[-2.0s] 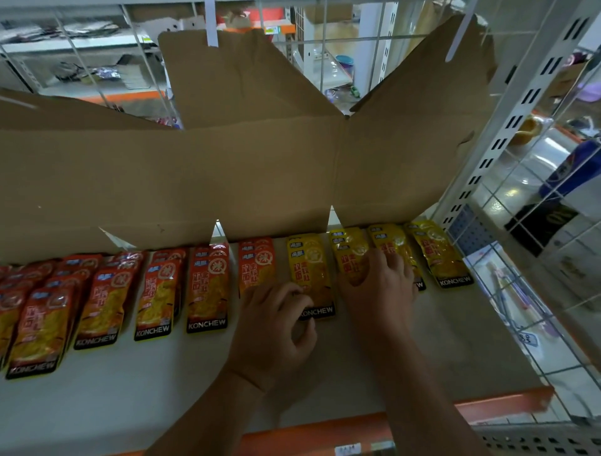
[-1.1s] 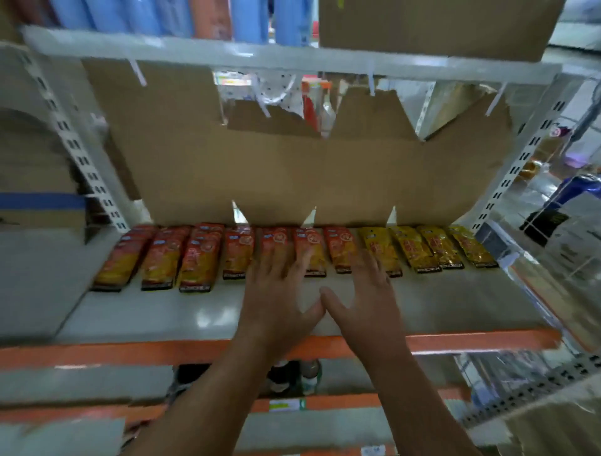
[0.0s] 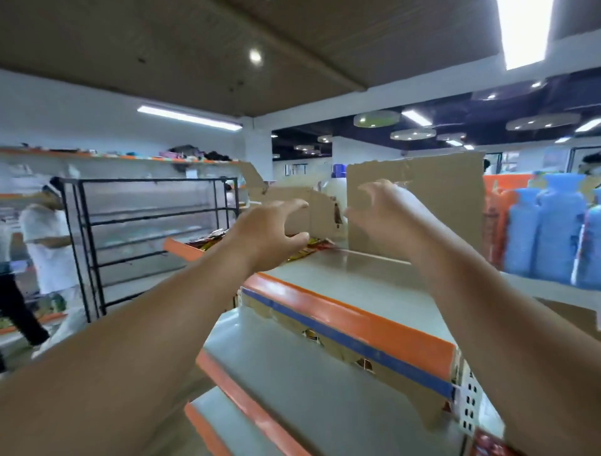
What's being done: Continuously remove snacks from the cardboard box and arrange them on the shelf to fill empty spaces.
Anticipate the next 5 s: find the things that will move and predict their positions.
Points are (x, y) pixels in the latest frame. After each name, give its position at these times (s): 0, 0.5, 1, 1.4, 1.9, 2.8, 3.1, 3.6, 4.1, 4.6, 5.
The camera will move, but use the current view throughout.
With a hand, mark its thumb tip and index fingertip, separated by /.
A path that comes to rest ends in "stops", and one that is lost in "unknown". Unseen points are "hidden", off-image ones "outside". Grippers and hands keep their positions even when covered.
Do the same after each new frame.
red snack packet: hidden hidden (277, 244) (317, 251) (329, 258) (366, 263) (366, 262) (364, 264) (429, 271) outside outside
yellow snack packet: hidden hidden (283, 258) (283, 258) (282, 261) (321, 261) (322, 261) (310, 260) (341, 256) outside outside
left hand: (308, 234)/(306, 202) (283, 239)/(290, 233) (285, 222)/(295, 223) (281, 232)/(285, 236) (291, 255)/(291, 250) (308, 271)/(321, 269) (314, 276)/(331, 268) (308, 268)/(319, 260) (340, 266)/(347, 257) outside outside
right hand: (346, 207)/(358, 194) (301, 227)/(316, 230) (267, 249)/(281, 248) (305, 235)/(306, 239) (314, 258)/(328, 254) (348, 262)/(364, 259) (347, 262)/(361, 258) (345, 271)/(356, 267) (417, 274)/(419, 269) outside outside

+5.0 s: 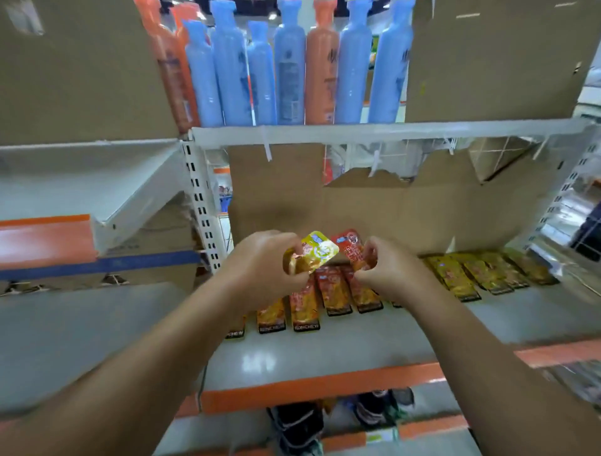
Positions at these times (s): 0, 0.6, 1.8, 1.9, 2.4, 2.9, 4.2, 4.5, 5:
red snack packet: (353, 250) (334, 288) (332, 289) (332, 289) (347, 296) stops
yellow snack packet: (310, 255) (304, 313) (303, 313) (302, 311) (351, 314) (463, 307) (512, 265) (510, 266) (515, 264)
left hand: (308, 273)/(302, 256) (300, 342)/(293, 322) (301, 336)/(294, 320) (300, 334)/(294, 319) (350, 345)/(341, 328) (476, 339)/(461, 326) (481, 324)/(477, 308) (481, 323)/(478, 306) (482, 322)/(470, 292)
right hand: (361, 275)/(369, 267) (326, 294)/(349, 281) (321, 294)/(347, 287) (328, 296)/(345, 291) (355, 318)/(358, 319) (459, 323)/(469, 300) (511, 275)/(516, 278) (508, 280)/(517, 278) (502, 283)/(504, 272)

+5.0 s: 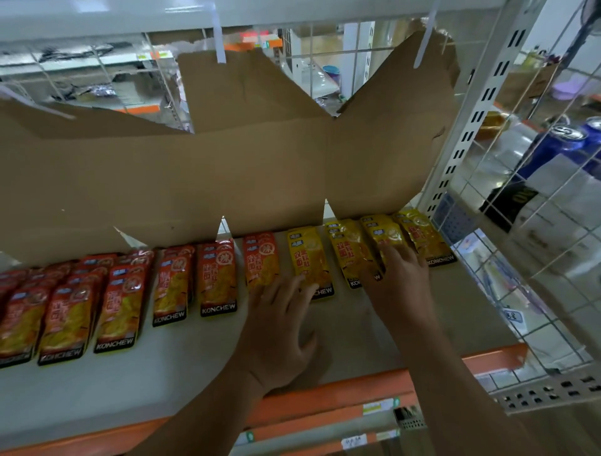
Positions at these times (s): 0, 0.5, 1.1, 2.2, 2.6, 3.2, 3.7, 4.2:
yellow snack packet: (388, 242) (391, 260) (391, 260) hidden hidden hidden hidden hidden
left hand: (316, 333)/(312, 287) (286, 329)/(275, 279) unknown
right hand: (365, 270)/(380, 250) (313, 301)/(338, 265) unknown

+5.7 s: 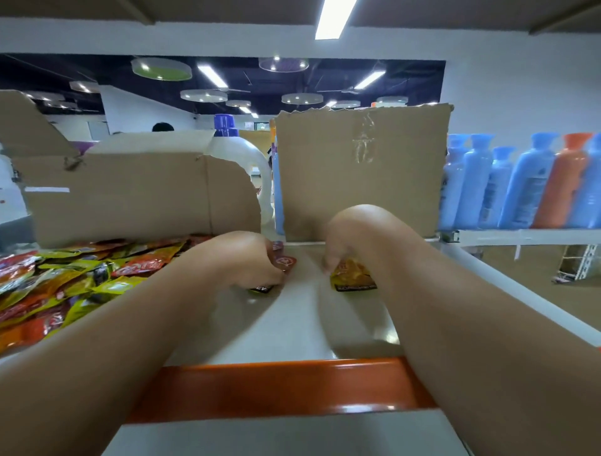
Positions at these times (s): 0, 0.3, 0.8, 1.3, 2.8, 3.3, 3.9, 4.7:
red snack packet: (274, 273) (286, 268) (514, 275) outside outside outside outside outside
yellow snack packet: (351, 275) (375, 272) outside outside outside outside outside outside
left hand: (289, 270)/(271, 267) (290, 275)/(285, 264) (521, 289)/(513, 272) outside outside outside outside outside
right hand: (325, 272)/(339, 262) (353, 276)/(362, 267) outside outside outside outside outside outside

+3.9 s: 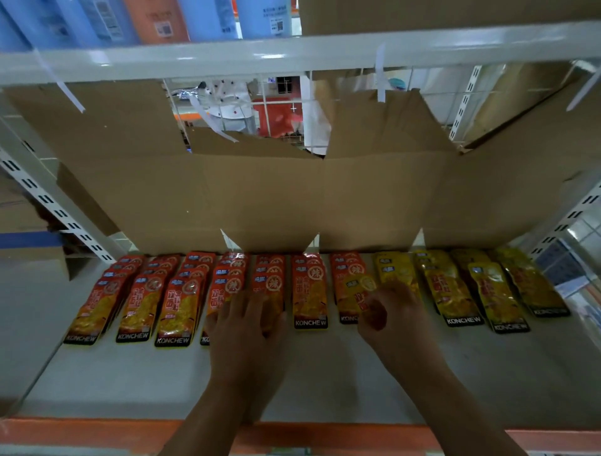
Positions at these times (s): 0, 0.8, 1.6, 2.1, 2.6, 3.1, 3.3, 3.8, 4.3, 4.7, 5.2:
yellow snack packet: (362, 295) (486, 298) (534, 275) (537, 275) (548, 281) outside hidden hidden hidden hidden hidden
left hand: (280, 316)/(268, 304) (445, 327)/(435, 306) (446, 325)/(441, 308) (445, 323)/(439, 309) (443, 323)/(436, 302) (313, 379)/(280, 313) outside unknown
right hand: (364, 322)/(368, 313) (473, 324)/(483, 318) (524, 303)/(531, 294) (526, 302)/(532, 293) (527, 297)/(533, 292) (404, 363)/(411, 312) outside/(177, 386) unknown

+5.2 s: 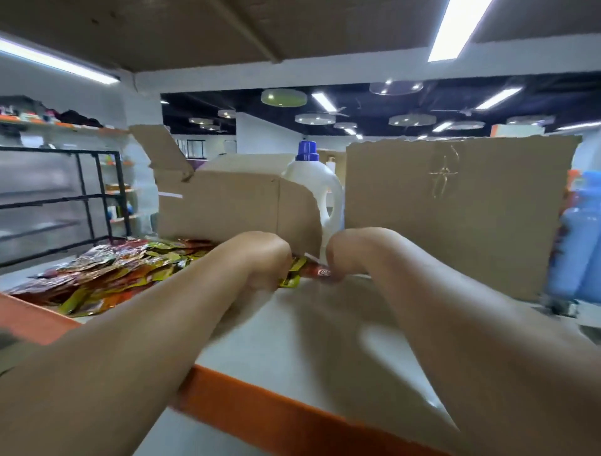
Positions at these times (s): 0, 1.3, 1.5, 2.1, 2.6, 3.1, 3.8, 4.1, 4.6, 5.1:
red snack packet: (317, 271) (399, 306) (398, 307) (359, 295) (318, 295) (370, 331) outside outside outside outside
yellow snack packet: hidden (317, 297) (332, 290) (363, 295) (387, 300) (500, 346) hidden outside outside outside
left hand: (268, 280)/(267, 276) (327, 304)/(306, 299) (336, 303)/(313, 297) (351, 278)/(350, 269) (326, 305)/(311, 294) (380, 342)/(376, 319) outside outside outside outside
right hand: (333, 279)/(339, 272) (378, 318)/(397, 304) (377, 313)/(392, 302) (345, 299)/(371, 295) (379, 313)/(394, 297) (483, 357)/(486, 340) unknown

